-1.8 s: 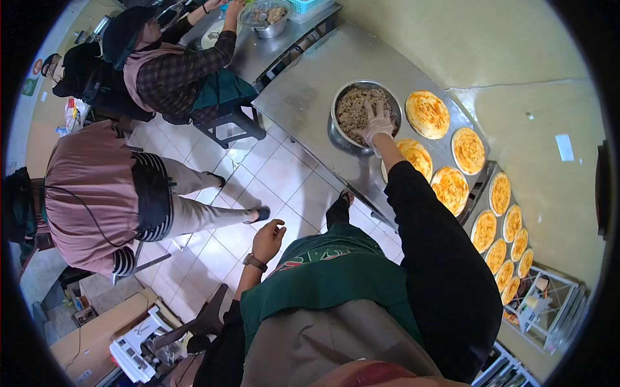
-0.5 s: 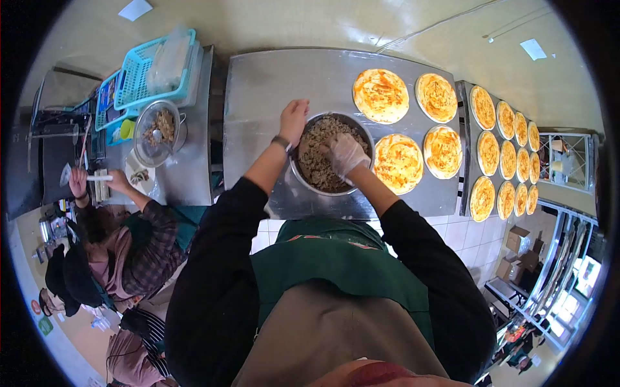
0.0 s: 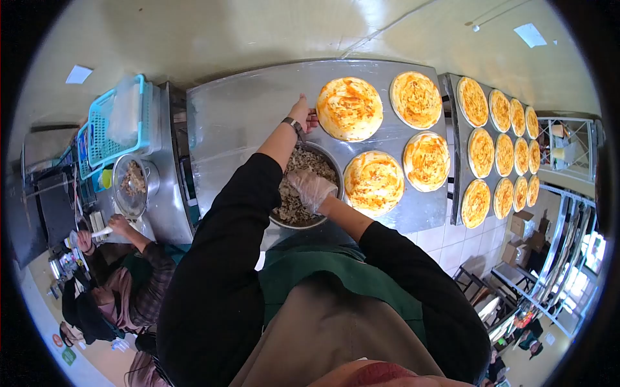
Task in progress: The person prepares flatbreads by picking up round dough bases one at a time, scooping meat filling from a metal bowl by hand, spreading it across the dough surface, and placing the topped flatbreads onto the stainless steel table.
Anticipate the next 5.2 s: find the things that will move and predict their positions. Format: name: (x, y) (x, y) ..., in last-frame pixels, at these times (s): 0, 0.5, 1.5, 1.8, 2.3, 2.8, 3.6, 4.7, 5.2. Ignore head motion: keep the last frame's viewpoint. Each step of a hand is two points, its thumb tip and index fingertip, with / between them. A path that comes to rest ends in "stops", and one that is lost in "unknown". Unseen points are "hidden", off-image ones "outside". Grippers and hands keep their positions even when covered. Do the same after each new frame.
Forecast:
round sauced flatbread: (350, 109) (351, 103) (348, 105) (303, 95) (238, 192) (261, 211) (282, 209) (276, 202) hidden
left hand: (303, 92)/(317, 112) (312, 91)/(327, 96) (322, 85)/(342, 86) (270, 90)/(292, 83) (212, 193)/(232, 182) (227, 211)/(249, 200) (250, 202)/(273, 192) (248, 202)/(271, 193) unknown
right hand: (302, 190)/(292, 177) (305, 187)/(293, 179) (307, 190)/(300, 176) (301, 190)/(292, 172) (294, 187)/(292, 173) (289, 179)/(277, 173) (280, 188)/(274, 183) (280, 224)/(291, 195) (296, 203)/(311, 183)

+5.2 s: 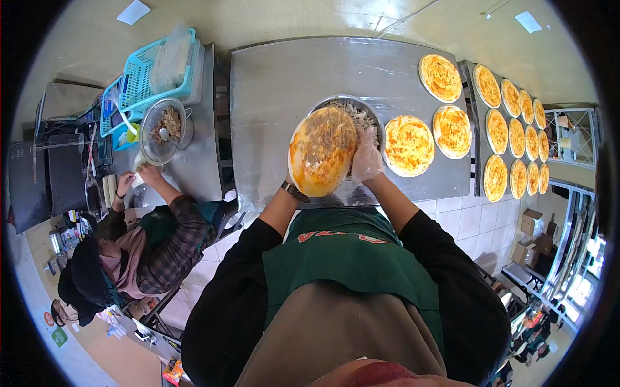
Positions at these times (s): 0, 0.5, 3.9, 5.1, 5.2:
right hand: (350, 141)/(361, 127) (347, 151)/(344, 132) (352, 145)/(351, 121) (331, 135)/(328, 120) (319, 153)/(319, 126)

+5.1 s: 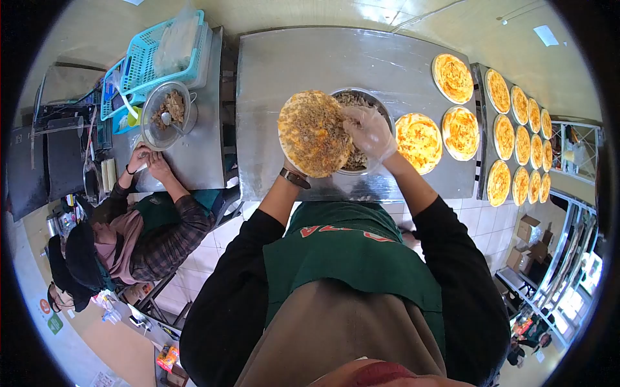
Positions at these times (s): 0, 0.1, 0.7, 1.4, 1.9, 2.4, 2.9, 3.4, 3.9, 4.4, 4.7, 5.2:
round sauced flatbread: (316, 134) (313, 134) (315, 134) (303, 124) (308, 114) (325, 119) (328, 129) (317, 130) (342, 141) (348, 145) (349, 145) (327, 128)
left hand: (292, 123)/(316, 114) (291, 124)/(315, 115) (290, 126)/(312, 117) (279, 123)/(302, 111) (283, 114)/(307, 101) (312, 122)/(322, 107) (311, 118)/(330, 110) (301, 120)/(320, 113) (324, 124)/(342, 119) (335, 122)/(347, 113) (340, 120)/(351, 113) (313, 120)/(331, 113)
right hand: (343, 129)/(341, 113) (330, 147)/(332, 119) (346, 137)/(357, 114) (357, 138)/(352, 130) (345, 153)/(359, 125) (307, 154)/(305, 115) (368, 103)/(367, 100) (365, 138)/(362, 134) (344, 107)/(341, 103) (335, 115)/(332, 108) (349, 112)/(348, 104) (380, 141)/(376, 136)

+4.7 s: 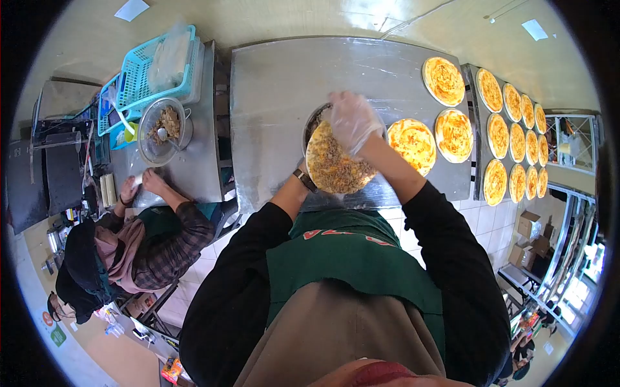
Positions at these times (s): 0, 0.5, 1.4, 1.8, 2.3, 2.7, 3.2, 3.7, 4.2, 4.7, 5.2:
round sauced flatbread: (342, 155) (320, 139) (267, 77) (267, 72) stops
round sauced flatbread: (412, 147) (412, 147) (412, 147) (412, 147) (412, 147) (414, 151) (415, 162) (345, 127) (285, 165) (294, 161) (308, 162)
left hand: (331, 132)/(342, 123) (305, 132)/(323, 124) (240, 73)/(253, 59) (234, 100)/(248, 88) (420, 104)/(414, 101) (414, 105)/(409, 124) (421, 140)/(423, 148) (340, 134)/(352, 140) (289, 166)/(309, 165) (287, 150)/(308, 145) unknown
right hand: (339, 123)/(339, 115) (373, 149)/(368, 145) (356, 159)/(353, 155) (351, 160)/(349, 153) (352, 172)/(347, 164) (425, 194)/(426, 185) (432, 199)/(434, 184) (394, 159)/(392, 147) (347, 139)/(343, 126) (345, 148)/(342, 132) (332, 139)/(326, 129)

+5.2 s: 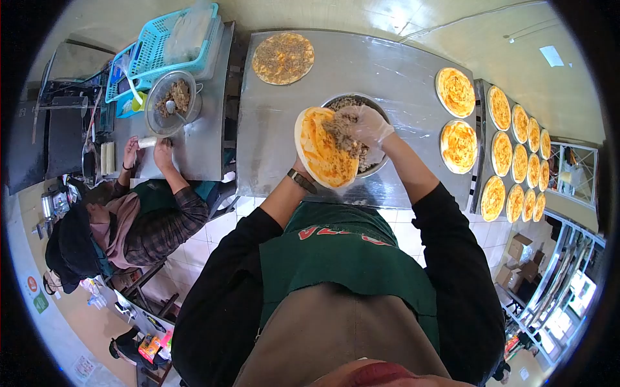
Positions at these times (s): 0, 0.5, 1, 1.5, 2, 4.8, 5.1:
round sauced flatbread: (314, 150) (327, 152) (330, 145) (323, 146) (315, 138) (324, 135) (321, 137)
right hand: (341, 130)/(336, 120) (344, 154)/(346, 129) (359, 144)/(362, 129) (359, 132)/(364, 116) (354, 139)/(349, 129) (345, 138)/(350, 115) (341, 149)/(353, 122)

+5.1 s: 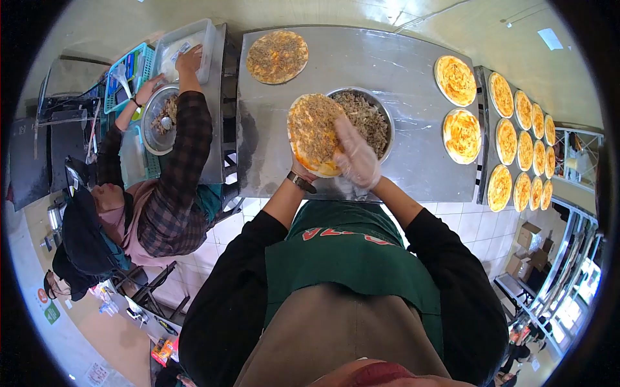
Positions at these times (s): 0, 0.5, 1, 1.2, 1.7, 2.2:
right hand: (339, 146)/(350, 117) (365, 122)/(362, 115) (374, 99)/(349, 103) (351, 135)/(353, 121) (351, 129)/(346, 123) (343, 150)/(351, 120)

